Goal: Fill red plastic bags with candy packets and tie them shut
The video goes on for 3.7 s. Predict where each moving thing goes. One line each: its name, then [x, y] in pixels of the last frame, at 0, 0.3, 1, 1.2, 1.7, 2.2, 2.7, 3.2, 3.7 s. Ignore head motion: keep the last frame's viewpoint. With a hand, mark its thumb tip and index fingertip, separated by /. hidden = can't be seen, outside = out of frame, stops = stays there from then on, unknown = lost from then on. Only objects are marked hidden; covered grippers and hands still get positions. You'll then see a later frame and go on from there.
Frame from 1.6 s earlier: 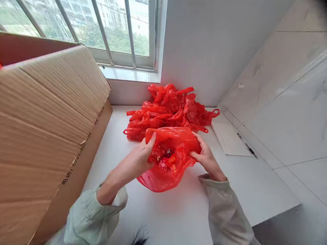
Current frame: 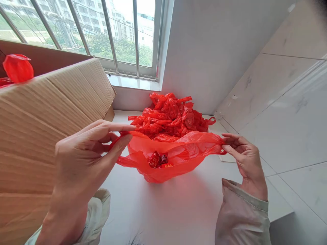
red plastic bag with candy: [166, 158] [173, 154] [175, 168] [178, 171] [190, 172] [177, 163] [175, 163] [172, 168] [168, 172]
right hand: [223, 144]/[223, 136] [251, 123]/[252, 117] [245, 150]/[245, 141] [242, 148]/[245, 143] [187, 142]/[179, 146] [188, 138]/[186, 140] [188, 146]/[184, 145] [177, 144]/[171, 142] [192, 147]/[195, 151]

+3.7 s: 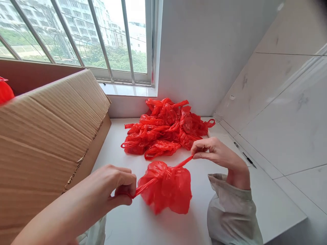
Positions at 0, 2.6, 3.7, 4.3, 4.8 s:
red plastic bag with candy: [162, 149] [155, 151] [165, 160] [164, 168] [166, 165]
left hand: [129, 194]/[125, 205] [141, 212]/[153, 193] [157, 153]/[154, 155] [160, 157]/[159, 161] [152, 157]/[145, 159]
right hand: [191, 157]/[194, 161] [159, 152]/[157, 144] [188, 155]/[187, 154] [180, 156]/[179, 154] [199, 153]/[202, 148]

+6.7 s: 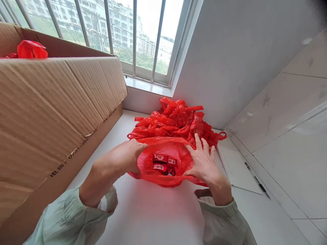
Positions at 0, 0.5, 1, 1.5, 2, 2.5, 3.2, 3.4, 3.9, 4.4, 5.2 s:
red plastic bag with candy: [165, 162] [168, 163] [168, 165] [172, 168] [164, 169] [161, 170] [164, 168] stops
red candy packet with white label: [159, 167] [159, 167] [159, 167] [159, 167] [159, 167] [159, 167] [166, 165] [168, 170] [171, 168] [166, 155] [161, 177]
right hand: [183, 176]/[183, 145] [182, 160]/[175, 156] [186, 180]/[187, 156] [180, 177]/[179, 173] [178, 190]/[185, 190] [178, 165]/[177, 164] [182, 164]/[177, 162] [177, 167]/[174, 165] [178, 167]/[177, 172] [166, 174]/[166, 171] [182, 167]/[180, 166]

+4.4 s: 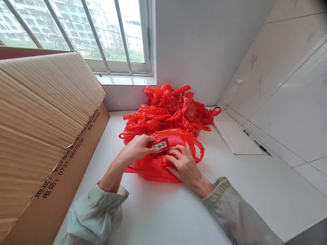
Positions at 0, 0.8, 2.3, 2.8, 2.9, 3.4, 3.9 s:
red candy packet with white label: [160, 146] [162, 167] hidden hidden hidden hidden hidden
dark candy packet: [175, 161] [175, 161] [179, 156] [178, 155] [179, 155] [178, 154] [177, 153]
left hand: [160, 149]/[150, 152] [163, 159]/[165, 154] [170, 164]/[166, 160] [180, 157]/[172, 158] [180, 156]/[174, 156] [176, 157]/[174, 156] [178, 156]/[177, 154]
right hand: [167, 164]/[165, 160] [180, 152]/[177, 152] [182, 159]/[179, 153] [177, 159]/[175, 151] [177, 158]/[175, 149] [174, 158]/[175, 152] [179, 152]/[177, 153]

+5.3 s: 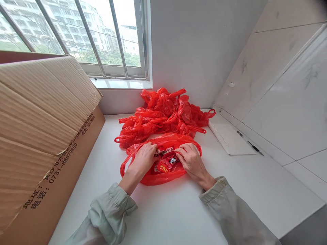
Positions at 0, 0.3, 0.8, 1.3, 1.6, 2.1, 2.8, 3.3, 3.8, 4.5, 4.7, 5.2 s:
red candy packet with round logo: hidden [164, 148] [169, 155] [168, 154] [168, 153] [166, 158] hidden hidden hidden hidden hidden hidden
left hand: [157, 155]/[156, 156] [161, 149]/[162, 155] [169, 157]/[171, 157] [172, 153]/[171, 153] [171, 155]/[168, 153] [168, 152]/[165, 158] [160, 149]/[162, 152] [165, 155]/[165, 153] [173, 156]/[171, 153] [175, 155]/[173, 156] [174, 155]/[167, 159] [171, 158]/[166, 159]
right hand: [177, 153]/[173, 152] [179, 151]/[176, 145] [175, 156]/[173, 155] [173, 162]/[170, 158] [176, 155]/[174, 151] [174, 156]/[172, 160] [177, 154]/[174, 151] [177, 154]/[174, 147] [175, 155]/[172, 153] [176, 152]/[173, 156] [179, 150]/[175, 152] [177, 152]/[175, 149]

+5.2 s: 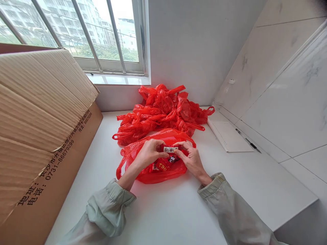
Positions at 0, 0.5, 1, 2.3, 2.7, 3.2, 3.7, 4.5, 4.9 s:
red plastic bag with candy: [159, 159] [159, 159] [159, 159] [159, 159] [159, 159] [159, 159] [159, 159] [156, 160] [157, 152]
left hand: [169, 155]/[164, 156] [170, 151]/[164, 154] [169, 150]/[161, 154] [162, 146]/[162, 155] [159, 149]/[161, 147] [164, 156]/[165, 156] [166, 154]/[168, 156] [125, 166]/[133, 150] [128, 133]/[129, 121]
right hand: [175, 150]/[173, 147] [176, 149]/[175, 142] [178, 148]/[176, 141] [179, 147]/[177, 139] [175, 151]/[171, 145] [170, 163]/[170, 151] [172, 154]/[169, 147] [188, 142]/[190, 134] [192, 140]/[192, 135]

